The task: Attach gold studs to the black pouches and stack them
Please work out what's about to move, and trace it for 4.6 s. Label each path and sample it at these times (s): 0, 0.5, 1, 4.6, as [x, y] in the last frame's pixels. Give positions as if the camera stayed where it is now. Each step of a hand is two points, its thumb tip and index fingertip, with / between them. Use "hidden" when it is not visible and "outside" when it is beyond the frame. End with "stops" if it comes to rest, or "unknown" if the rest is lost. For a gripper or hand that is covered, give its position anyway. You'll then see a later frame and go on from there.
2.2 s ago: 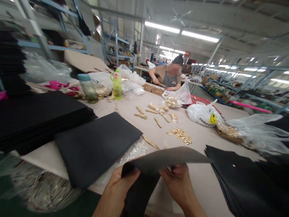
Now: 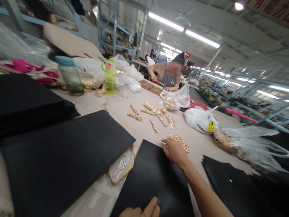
black pouch: [162, 202] [154, 192] [154, 193] [154, 185]
right hand: [166, 145]/[163, 142] [166, 142]/[164, 141] [166, 191]/[161, 190] [160, 200]/[160, 195]

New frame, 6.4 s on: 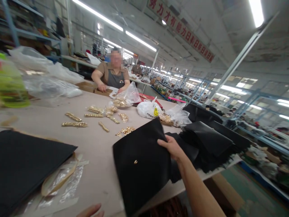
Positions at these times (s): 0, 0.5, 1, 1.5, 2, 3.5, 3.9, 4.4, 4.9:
black pouch: [141, 163] [172, 153] [172, 151] stops
black pouch: [29, 166] [29, 166] [29, 166] [29, 166] [29, 166] [29, 166] outside outside outside
bunch of gold studs: hidden hidden [80, 214] outside outside hidden hidden hidden outside
right hand: [158, 142]/[157, 140] [183, 154]/[184, 152] [155, 144]/[157, 142] [63, 216]/[56, 216] outside outside outside outside outside

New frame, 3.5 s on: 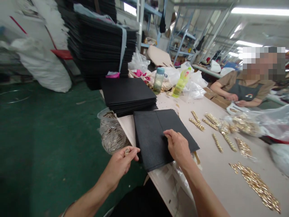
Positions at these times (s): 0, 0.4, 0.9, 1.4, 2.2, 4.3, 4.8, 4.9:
black pouch: [160, 136] [161, 134] [163, 132] [189, 187] outside hidden hidden hidden
bunch of gold studs: [127, 151] [131, 154] [144, 160] [159, 166] hidden hidden hidden hidden
left hand: [138, 147]/[140, 151] [144, 151]/[145, 159] [144, 137]/[145, 144] [176, 174]/[169, 173] [193, 213]/[190, 214] unknown
right hand: [169, 135]/[164, 133] [164, 157]/[158, 155] [165, 160]/[160, 157] [198, 207]/[191, 199] [201, 216]/outside unknown

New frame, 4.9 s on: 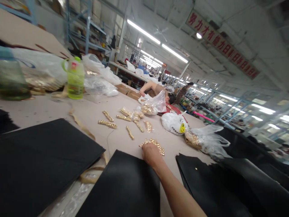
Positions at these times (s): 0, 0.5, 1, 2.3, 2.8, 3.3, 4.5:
black pouch: hidden outside outside [126, 212] [226, 196] outside outside
gold stud: hidden hidden hidden outside [214, 180] [208, 200] hidden
right hand: [146, 151]/[144, 151] [141, 178]/[140, 178] outside [133, 173]/[139, 160] [228, 183]/[227, 182] unknown

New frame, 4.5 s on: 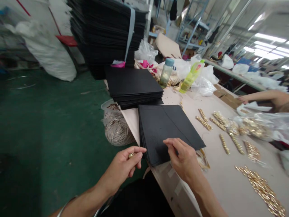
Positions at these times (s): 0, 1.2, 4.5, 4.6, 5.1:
black pouch: [166, 130] [185, 196] [213, 210] [214, 212] [217, 215]
left hand: [143, 152]/[146, 152] [171, 187]/[167, 183] outside outside outside

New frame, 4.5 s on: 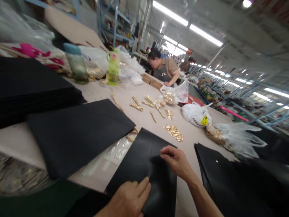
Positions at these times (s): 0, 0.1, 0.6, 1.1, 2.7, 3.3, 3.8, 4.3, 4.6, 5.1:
black pouch: [147, 172] [147, 173] [147, 174] [145, 174] hidden [215, 179] [215, 179] [215, 179] hidden hidden
black pouch: [79, 133] [79, 133] [79, 133] [79, 133] [79, 133] [79, 133] [79, 133] [79, 133] [79, 133] [81, 152]
bunch of gold studs: hidden hidden hidden hidden hidden [139, 185] [128, 179] [83, 169] [2, 184] [16, 194]
gold stud: hidden hidden hidden hidden hidden hidden hidden [110, 156] [108, 160] [104, 166]
right hand: [162, 157]/[160, 155] [158, 175]/[156, 174] [152, 181]/[149, 178] [152, 179]/[150, 175] unknown

